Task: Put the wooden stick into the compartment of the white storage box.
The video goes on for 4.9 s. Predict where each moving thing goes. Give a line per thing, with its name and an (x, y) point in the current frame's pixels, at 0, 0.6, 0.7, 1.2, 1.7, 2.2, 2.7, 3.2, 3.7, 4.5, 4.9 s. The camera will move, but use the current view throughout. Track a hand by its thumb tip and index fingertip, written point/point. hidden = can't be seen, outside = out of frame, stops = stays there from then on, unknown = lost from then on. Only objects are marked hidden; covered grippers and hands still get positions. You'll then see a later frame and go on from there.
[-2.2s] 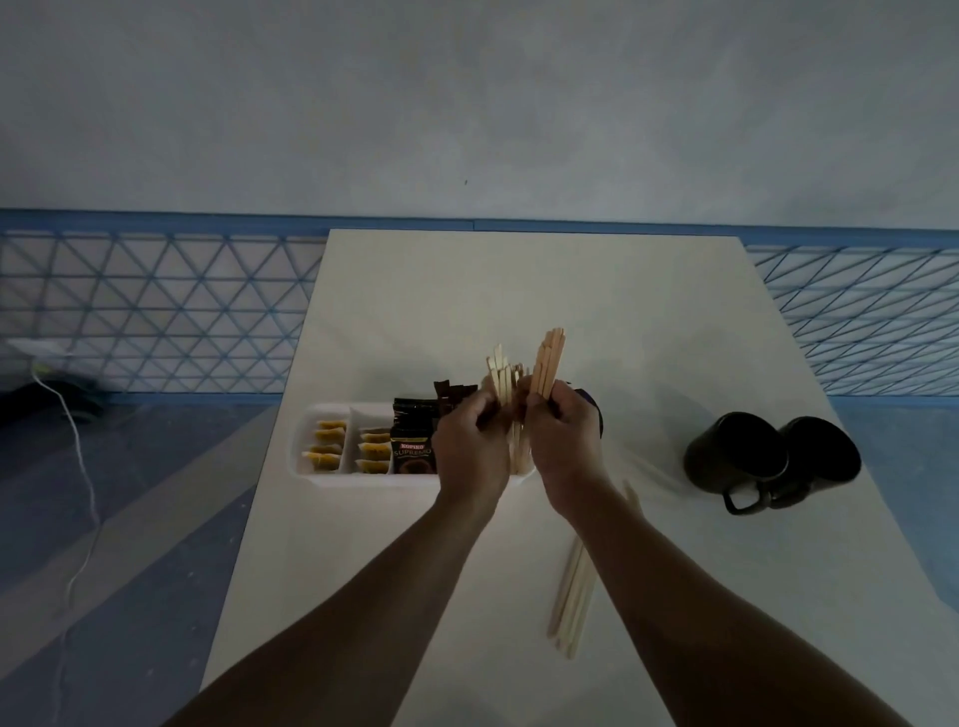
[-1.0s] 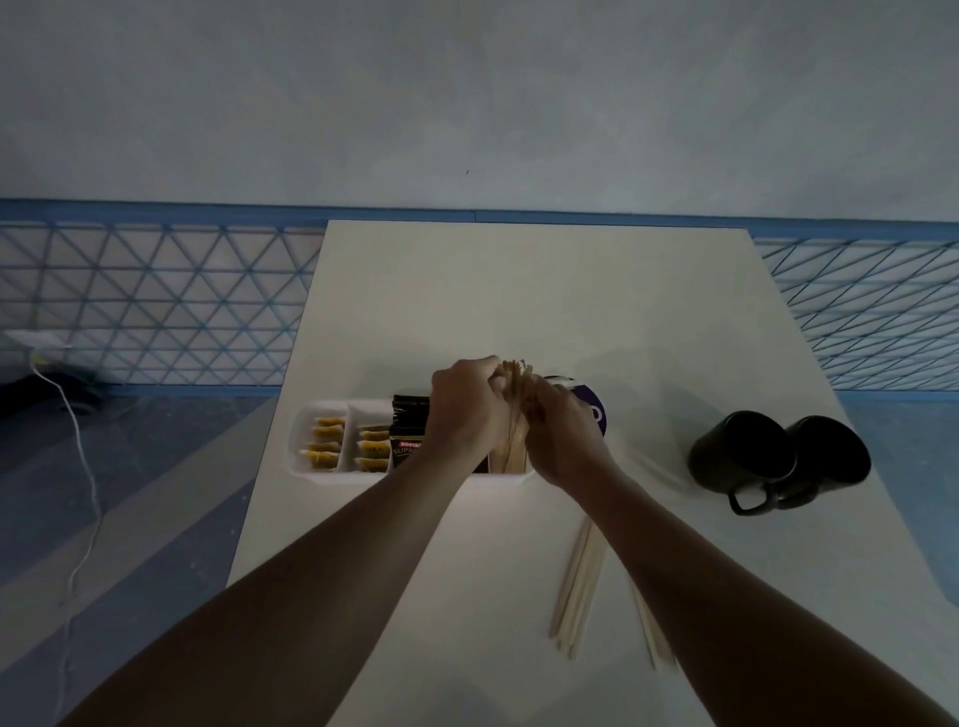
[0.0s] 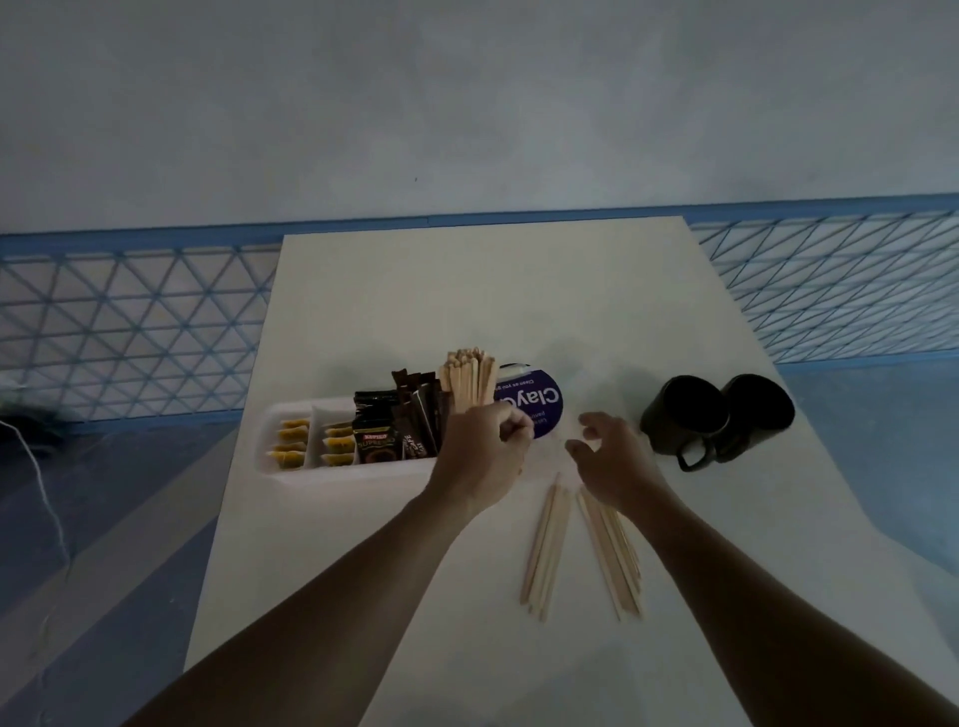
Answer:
bundle of wooden stir sticks: (547, 549) (560, 519) (562, 518) (558, 514) (567, 539) (561, 521) (554, 493) (574, 519) (567, 517) (554, 505) (541, 474)
bundle of wooden stir sticks: (611, 552) (628, 538) (626, 535) (615, 530) (619, 516) (631, 515) (638, 501) (657, 521) (658, 531) (656, 524) (615, 486)
left hand: (527, 425)/(530, 428) (565, 543)/(534, 506) (555, 541)/(536, 507) (537, 539)/(523, 517) (533, 542)/(525, 518) (547, 542)/(534, 526) (544, 516)/(537, 502) (558, 555)/(550, 523) (551, 549)/(534, 527) (551, 532)/(537, 523) (540, 483)/(553, 496)
right hand: (569, 437)/(581, 413) (599, 534)/(614, 515) (608, 535)/(614, 521) (609, 538)/(611, 532) (611, 532)/(614, 527) (612, 536)/(615, 532) (629, 521)/(623, 529) (649, 531)/(638, 535) (644, 542)/(634, 547) (639, 537)/(624, 541) (593, 485)/(574, 484)

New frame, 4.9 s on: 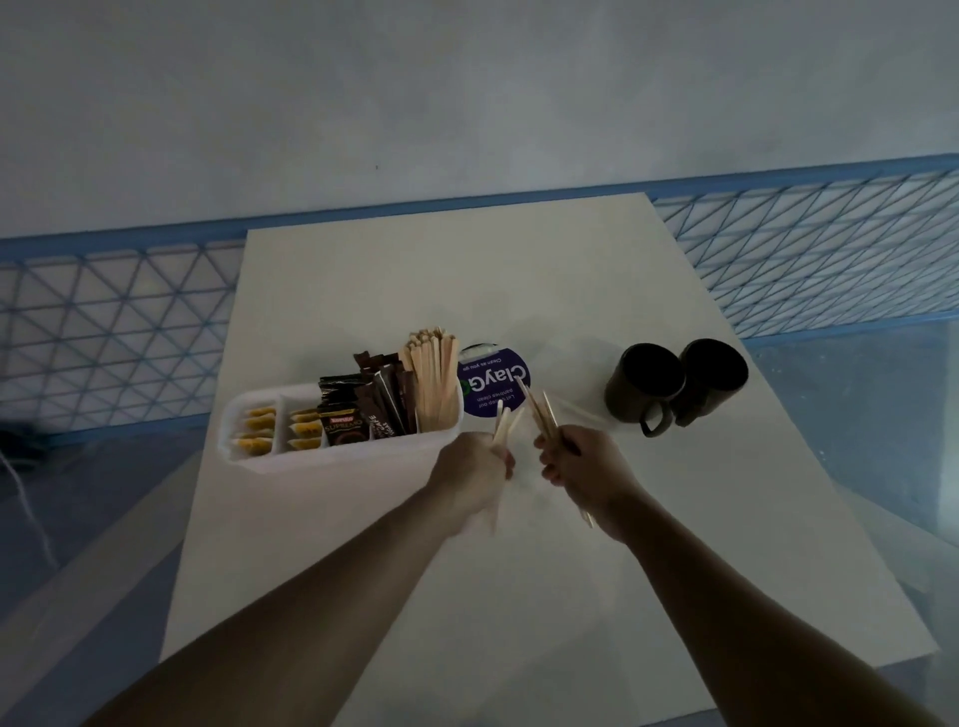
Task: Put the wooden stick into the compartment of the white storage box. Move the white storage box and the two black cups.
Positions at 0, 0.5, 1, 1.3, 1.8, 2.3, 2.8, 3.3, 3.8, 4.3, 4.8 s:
bundle of wooden stir sticks: (499, 442) (427, 352) (412, 356) (414, 363) hidden hidden hidden hidden hidden hidden hidden
bundle of wooden stir sticks: (553, 439) (483, 347) (452, 350) (443, 358) hidden hidden hidden hidden hidden hidden hidden
white storage box: (340, 424) (340, 424) (340, 424) (340, 424) (340, 424) (340, 424) (340, 424) (340, 424) (345, 419) (353, 396) (363, 305)
left hand: (501, 452)/(514, 464) (432, 347)/(446, 340) (417, 360)/(419, 362) (423, 375)/(429, 380) (412, 359)/(393, 339) (411, 335)/(416, 343) (404, 337)/(393, 315) (299, 372)/(257, 343) (309, 461)/(240, 424) (312, 436)/(262, 402) (328, 337)/(277, 310)
right hand: (554, 451)/(536, 452) (476, 355)/(460, 344) (439, 362)/(424, 344) (443, 386)/(425, 382) (459, 356)/(463, 347) (440, 364)/(425, 313) (440, 373)/(443, 306) (431, 423)/(461, 347) (399, 448)/(435, 380) (406, 421)/(437, 361) (412, 321)/(438, 273)

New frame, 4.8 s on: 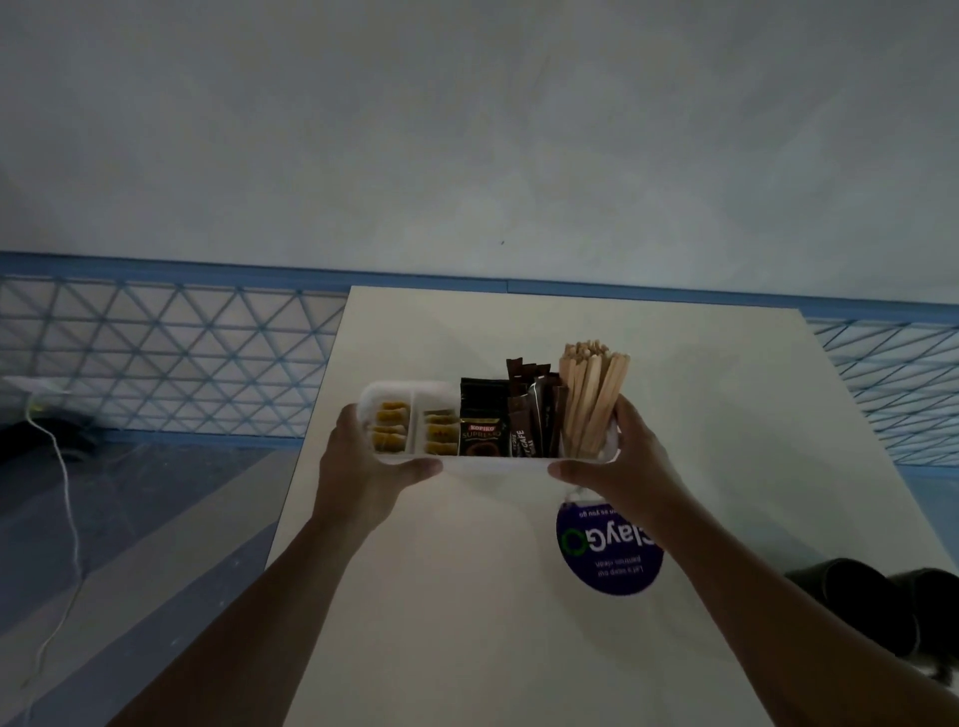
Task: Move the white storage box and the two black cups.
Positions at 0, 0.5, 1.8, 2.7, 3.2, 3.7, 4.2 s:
white storage box: (487, 429) (490, 351) (483, 347) stops
black mug: (851, 604) (851, 604) (851, 604) (851, 604) (844, 608) (815, 568) (705, 426)
black mug: (929, 612) (929, 612) (929, 612) (929, 612) (952, 628) (904, 593) (808, 457)
left hand: (441, 464)/(385, 414) (452, 375)/(403, 340) (460, 372)/(417, 342) (840, 665)/(824, 648) (926, 710)/(914, 690) (847, 619)/(861, 639) (726, 460)/(744, 491)
right hand: (548, 467)/(583, 406) (544, 381)/(573, 333) (578, 379)/(624, 330) outside outside/(932, 697) (925, 635)/(892, 640) (837, 495)/(808, 504)

